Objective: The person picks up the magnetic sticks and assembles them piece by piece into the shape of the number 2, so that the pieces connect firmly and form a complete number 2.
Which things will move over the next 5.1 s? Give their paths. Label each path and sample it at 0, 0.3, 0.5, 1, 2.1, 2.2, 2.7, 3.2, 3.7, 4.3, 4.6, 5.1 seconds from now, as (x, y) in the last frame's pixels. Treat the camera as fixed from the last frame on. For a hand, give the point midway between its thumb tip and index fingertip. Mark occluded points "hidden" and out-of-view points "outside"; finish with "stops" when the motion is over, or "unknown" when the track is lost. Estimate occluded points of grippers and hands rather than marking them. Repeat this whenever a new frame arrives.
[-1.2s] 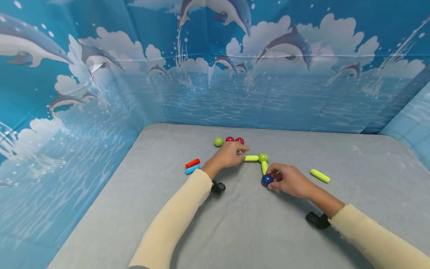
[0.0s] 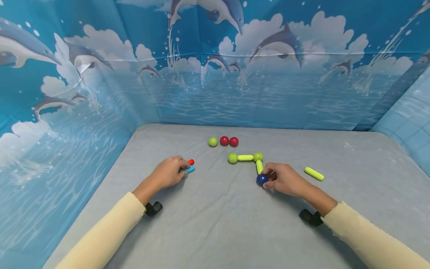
light blue magnetic stick: (188, 170) (188, 171) (189, 173) (189, 174) (213, 170) (217, 171) (235, 176) (245, 179) (248, 181) stops
left hand: (195, 171) (194, 170) (195, 172) (196, 175) (219, 171) (224, 172) (241, 176) (250, 180) (253, 181) (254, 182) (254, 181) (252, 178)

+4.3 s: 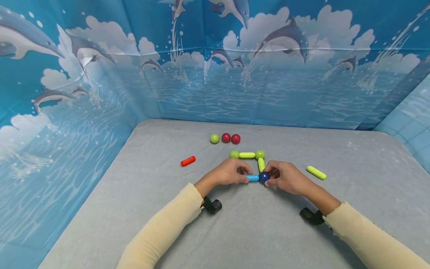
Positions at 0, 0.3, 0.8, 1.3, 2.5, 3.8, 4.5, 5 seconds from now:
green magnetic ball: (214, 138) (214, 138) (214, 138) (214, 138) (214, 140) (223, 178) (226, 171) (227, 173)
left hand: (257, 179) (257, 178) (255, 176) (223, 137) (221, 139) (231, 179) (234, 171) (236, 173)

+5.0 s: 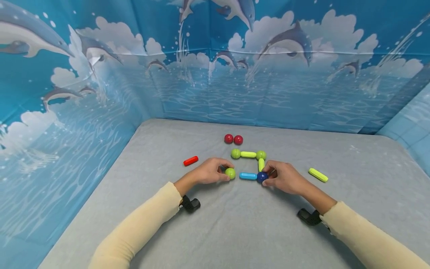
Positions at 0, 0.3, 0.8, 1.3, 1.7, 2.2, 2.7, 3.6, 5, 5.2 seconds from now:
red magnetic stick: (191, 161) (191, 161) (191, 161) (191, 161) (191, 161) (191, 161) (191, 162) (193, 160) (214, 182) (222, 188)
left hand: (238, 174) (242, 175) (242, 176) (231, 171) (205, 159) (190, 156) (193, 159) (202, 157) (222, 180) (230, 184)

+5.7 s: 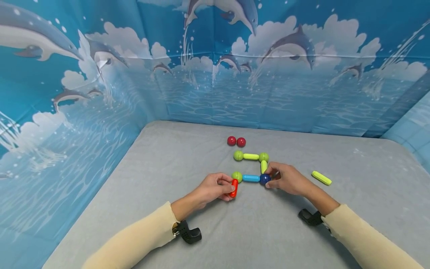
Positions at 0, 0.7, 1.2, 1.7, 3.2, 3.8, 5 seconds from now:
left hand: (240, 186) (243, 186) (243, 185) (238, 184) (244, 176) stops
right hand: (272, 181) (272, 180) (272, 180) (273, 180) (271, 178) (266, 148) (239, 143)

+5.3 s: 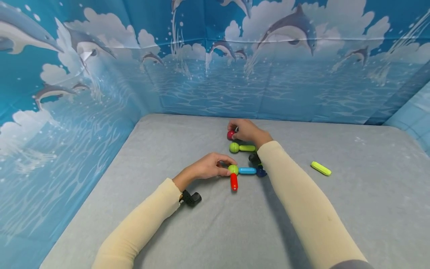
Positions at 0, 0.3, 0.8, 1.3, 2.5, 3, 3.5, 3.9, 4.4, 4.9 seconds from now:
red magnetic ball: (231, 135) (232, 133) (259, 135) (278, 166) (245, 200) (242, 201) (240, 200) (233, 197) stops
right hand: (237, 135) (238, 131) (264, 136) (283, 168) (252, 202) (249, 202) (249, 201) (242, 199) stops

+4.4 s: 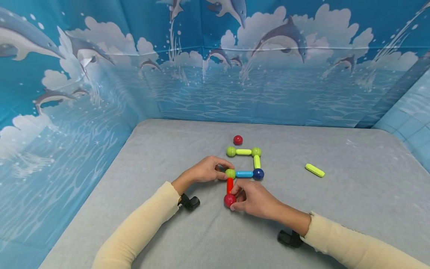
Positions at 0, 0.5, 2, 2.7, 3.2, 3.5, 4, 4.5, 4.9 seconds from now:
lime yellow magnetic stick: (315, 170) (315, 170) (315, 170) (314, 170) (311, 169) (311, 170) (310, 170) (306, 171) (290, 177)
left hand: (238, 174) (238, 174) (237, 201) stops
right hand: (238, 202) (239, 204) (313, 169) (325, 173) (318, 170) (317, 170) (315, 170) (310, 171) (295, 179)

